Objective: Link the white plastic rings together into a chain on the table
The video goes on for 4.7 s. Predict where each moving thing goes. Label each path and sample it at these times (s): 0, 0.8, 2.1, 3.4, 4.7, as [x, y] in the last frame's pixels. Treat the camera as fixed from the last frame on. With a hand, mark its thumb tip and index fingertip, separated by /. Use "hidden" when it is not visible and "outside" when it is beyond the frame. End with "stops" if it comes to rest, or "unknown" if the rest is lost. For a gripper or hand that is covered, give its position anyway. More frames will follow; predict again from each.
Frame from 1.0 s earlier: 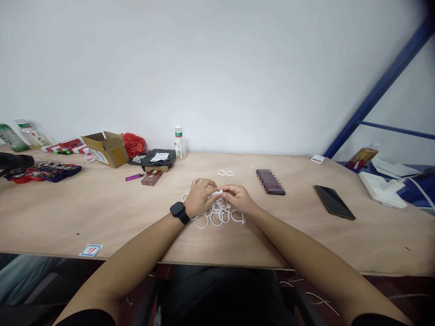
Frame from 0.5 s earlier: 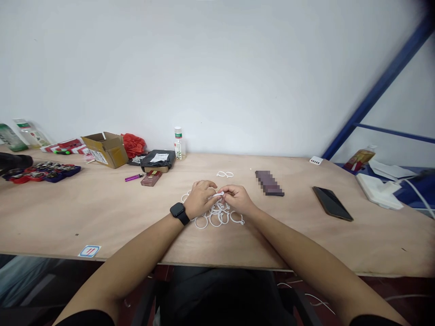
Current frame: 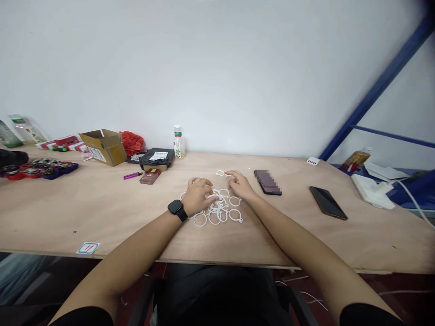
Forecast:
left hand: [219, 198]/[213, 196] [216, 189]/[219, 182] [211, 192]/[215, 193] [218, 193]/[217, 195] [216, 200]/[216, 188]
right hand: [230, 181]/[224, 173] [226, 184]/[226, 185] [219, 194]/[216, 197] [223, 192]/[220, 191] [219, 202]/[213, 189]

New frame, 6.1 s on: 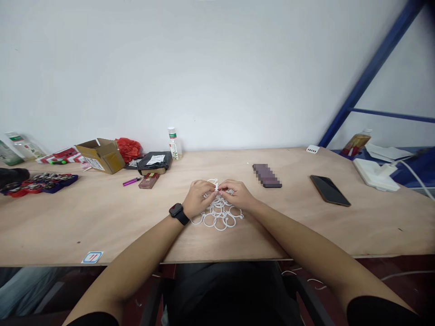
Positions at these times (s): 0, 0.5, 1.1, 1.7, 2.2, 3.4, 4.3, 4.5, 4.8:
white plastic ring: [217, 187] [218, 193] [219, 194] [229, 177] [223, 177] [222, 173] stops
white plastic ring: hidden [212, 182] [212, 182] [212, 182] hidden [216, 186] [217, 190] [217, 191] [216, 186]
left hand: [218, 193]/[217, 193] [218, 194]/[215, 197] [217, 193]/[213, 200] [218, 195]/[218, 187] [216, 190]/[216, 187] [216, 191]/[216, 192] [217, 189]/[219, 190] [217, 189]/[217, 191] [213, 183]/[213, 185]
right hand: [219, 191]/[216, 191] [220, 191]/[217, 192] [219, 191]/[216, 193] [232, 177]/[228, 174] [228, 181]/[224, 177] [222, 185]/[218, 183] [220, 188]/[218, 190] [220, 188]/[218, 190] [218, 184]/[216, 184]

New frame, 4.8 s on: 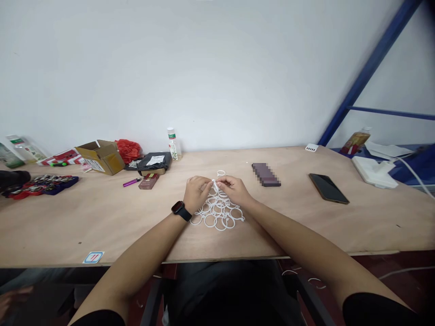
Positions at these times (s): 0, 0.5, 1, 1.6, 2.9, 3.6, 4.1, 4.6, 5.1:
white plastic ring: [215, 186] [226, 174] [223, 177] hidden [221, 177] stops
white plastic ring: hidden hidden [213, 191] [218, 185] [215, 182] [227, 173] stops
white plastic ring: hidden hidden hidden hidden hidden [199, 194] [206, 186] [215, 191] [217, 196]
left hand: [212, 182]/[212, 185] [214, 188]/[214, 186] [216, 194]/[213, 197] [218, 192]/[216, 187] [215, 189]/[217, 189] [199, 191]/[201, 186] [204, 184]/[206, 183] [212, 188]/[216, 187] [216, 191]/[212, 198]
right hand: [218, 184]/[215, 184] [228, 180]/[226, 180] [232, 177]/[228, 172] [219, 184]/[217, 183] [218, 186]/[214, 183] [233, 179]/[228, 175] [216, 190]/[212, 183] [216, 187]/[216, 188] [215, 190]/[216, 191]

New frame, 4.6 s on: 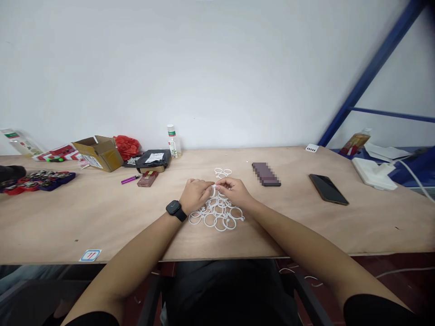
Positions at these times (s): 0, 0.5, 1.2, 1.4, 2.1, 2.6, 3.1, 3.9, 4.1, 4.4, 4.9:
white plastic ring: [214, 190] [216, 195] [225, 176] [232, 175] stops
white plastic ring: hidden hidden hidden [228, 186] [220, 190] [215, 187] [217, 191] [233, 177] stops
left hand: [211, 187]/[216, 185] [215, 190]/[211, 197] [209, 185]/[210, 182] [208, 188]/[208, 187] [211, 192]/[211, 188] [212, 187]/[214, 186] [216, 191]/[217, 191] [214, 192]/[215, 188] [214, 193]/[215, 189] [214, 193]/[215, 188] [215, 193]/[214, 195]
right hand: [216, 186]/[215, 186] [214, 189]/[216, 190] [224, 180]/[224, 178] [234, 175]/[232, 174] [224, 192]/[222, 192] [216, 192]/[214, 191] [215, 189]/[216, 190] [234, 175]/[231, 175] [229, 182]/[223, 181] [224, 190]/[222, 191] [216, 192]/[216, 193]

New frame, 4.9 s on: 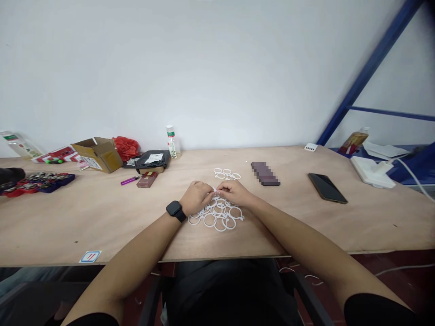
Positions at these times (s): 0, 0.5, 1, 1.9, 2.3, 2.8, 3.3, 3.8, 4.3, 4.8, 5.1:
white plastic ring: [215, 190] [216, 192] [227, 177] [240, 175] stops
white plastic ring: hidden hidden [214, 194] [211, 185] [213, 188] [213, 190] [213, 191] [226, 176] stops
left hand: [215, 193]/[214, 195] [215, 194]/[212, 197] [211, 191]/[213, 191] [210, 184]/[209, 179] [215, 191]/[210, 194] [213, 192]/[209, 196] [214, 193]/[210, 197] [207, 192]/[211, 193] [209, 192]/[210, 193] [213, 192]/[207, 196] [215, 193]/[211, 196]
right hand: [216, 192]/[216, 193] [216, 192]/[216, 193] [227, 177]/[222, 177] [217, 188]/[215, 188] [216, 188]/[215, 190] [216, 189]/[214, 191] [216, 189]/[215, 193] [230, 177]/[225, 175] [217, 198]/[216, 198] [216, 192]/[215, 192] [215, 191]/[214, 191]

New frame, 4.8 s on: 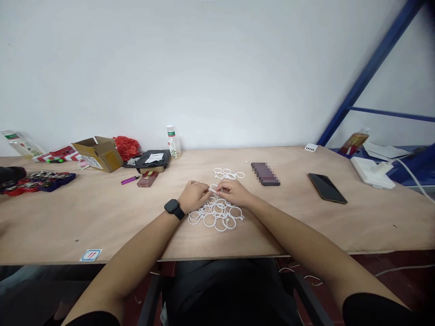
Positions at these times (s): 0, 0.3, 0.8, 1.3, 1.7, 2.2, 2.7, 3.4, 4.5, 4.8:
white plastic ring: [213, 189] [213, 191] [212, 187] [219, 179] stops
white plastic ring: hidden hidden hidden [213, 197] [214, 194] [214, 192] [215, 193] [226, 175] hidden hidden
white plastic ring: hidden hidden hidden hidden hidden hidden hidden [233, 198] [220, 188] [218, 189]
left hand: [213, 192]/[207, 196] [215, 193]/[211, 196] [214, 189]/[211, 193] [204, 184]/[204, 185] [212, 190]/[212, 189] [214, 189]/[217, 190] [212, 190]/[212, 196] [211, 190]/[212, 189] [217, 192]/[218, 184] [217, 190]/[218, 190]
right hand: [216, 192]/[215, 192] [215, 190]/[214, 191] [216, 189]/[212, 187] [224, 184]/[219, 181] [219, 193]/[216, 194] [215, 188]/[212, 185] [214, 187]/[215, 186] [231, 175]/[228, 172] [220, 188]/[217, 187] [218, 188]/[214, 188]

